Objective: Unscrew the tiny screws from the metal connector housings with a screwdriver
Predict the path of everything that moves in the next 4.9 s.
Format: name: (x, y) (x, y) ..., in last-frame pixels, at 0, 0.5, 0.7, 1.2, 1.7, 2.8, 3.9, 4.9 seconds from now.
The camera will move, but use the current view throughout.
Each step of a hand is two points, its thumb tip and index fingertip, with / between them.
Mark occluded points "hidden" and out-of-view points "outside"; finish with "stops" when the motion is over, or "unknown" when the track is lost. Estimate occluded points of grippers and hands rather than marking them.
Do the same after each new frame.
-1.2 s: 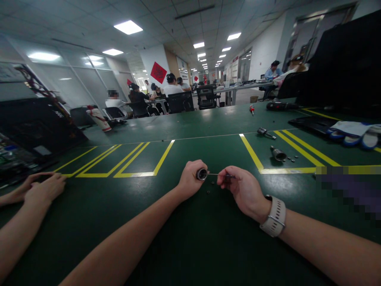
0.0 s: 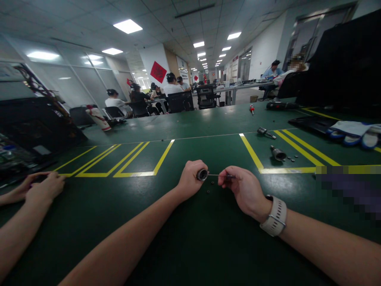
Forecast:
cylindrical metal connector housing: (202, 174) (202, 174) (202, 174) (203, 176) (204, 177) (203, 174) (199, 169) (188, 199)
purple-handled screwdriver: (229, 176) (230, 176) (230, 176) (231, 176) (232, 176) (233, 177) (231, 171) (198, 267)
left hand: (207, 173)/(205, 176) (206, 172)/(205, 175) (205, 173)/(205, 176) (204, 175)/(206, 177) (204, 175)/(206, 178) (204, 174)/(206, 176) (205, 171)/(202, 170) (196, 193)/(197, 201)
right hand: (226, 170)/(223, 177) (227, 170)/(225, 177) (228, 170)/(225, 176) (229, 170)/(225, 178) (227, 170)/(224, 178) (231, 169)/(229, 177) (222, 168)/(220, 171) outside

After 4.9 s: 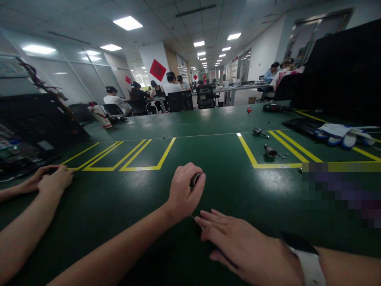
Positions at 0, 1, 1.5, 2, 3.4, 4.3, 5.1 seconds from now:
cylindrical metal connector housing: (195, 180) (196, 220) (208, 231) (206, 222) (211, 229) stops
purple-handled screwdriver: (202, 228) (267, 247) (263, 239) (273, 264) (252, 279) stops
tiny dark ring washer: (212, 173) (212, 173) (212, 173) (225, 231) hidden hidden hidden
left hand: (202, 175)/(202, 181) (207, 229)/(205, 217) (214, 239)/(217, 219) (212, 232)/(213, 210) (213, 233)/(220, 217) stops
right hand: (213, 257)/(199, 241) (249, 246)/(239, 250) (244, 231)/(254, 262) (253, 252)/(251, 269) (245, 266)/(233, 272) (246, 266)/(233, 272) (245, 266)/(230, 268)

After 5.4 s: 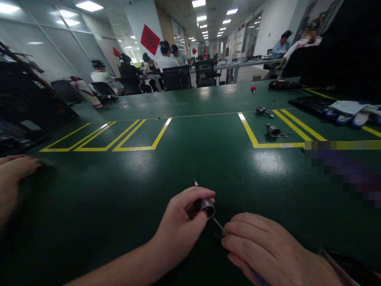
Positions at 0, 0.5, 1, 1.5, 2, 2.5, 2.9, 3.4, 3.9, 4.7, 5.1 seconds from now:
cylindrical metal connector housing: (206, 207) (204, 207) (204, 207) (200, 198) (201, 198) (204, 196) (205, 200) (205, 199) (203, 198) (208, 213) (207, 212)
purple-handled screwdriver: (244, 261) (244, 260) (244, 258) (262, 228) (264, 246) (265, 266) (261, 237) (259, 260) (252, 264) (252, 268) (249, 268)
tiny dark ring washer: (218, 238) (218, 238) (218, 238) (218, 238) (220, 237) (214, 223) (214, 223) (221, 225) (215, 211) hidden hidden
left hand: (206, 212)/(216, 198) (205, 212)/(215, 197) (204, 211)/(214, 196) (205, 207)/(206, 188) (207, 206)/(204, 186) (208, 203)/(207, 183) (210, 207)/(209, 187) (209, 204)/(207, 190) (206, 203)/(207, 186) (210, 215)/(217, 203) (207, 212)/(216, 201)
right hand: (241, 252)/(223, 250) (237, 245)/(220, 247) (240, 248)/(223, 251) (239, 220)/(248, 256) (241, 237)/(250, 263) (251, 254)/(248, 275) (238, 228)/(245, 250) (242, 240)/(239, 263) (242, 256)/(237, 270) (242, 252)/(237, 265) (238, 256)/(233, 267)

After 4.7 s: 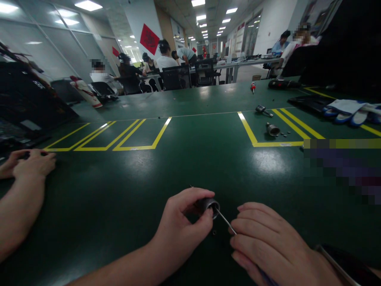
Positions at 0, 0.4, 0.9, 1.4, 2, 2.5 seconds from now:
cylindrical metal connector housing: (210, 207) (208, 206) (209, 207) (208, 206) (202, 192) (205, 188)
purple-handled screwdriver: (251, 256) (248, 256) (241, 253) (246, 252) (265, 229) (257, 224)
left hand: (211, 209)/(217, 198) (208, 206)/(217, 196) (209, 205)/(218, 197) (209, 205)/(217, 195) (207, 201)/(208, 180) (210, 197)/(203, 180)
right hand: (242, 241)/(237, 254) (238, 245)/(233, 256) (239, 249)/(227, 254) (242, 248)/(232, 256) (246, 220)/(248, 248) (240, 214)/(243, 242)

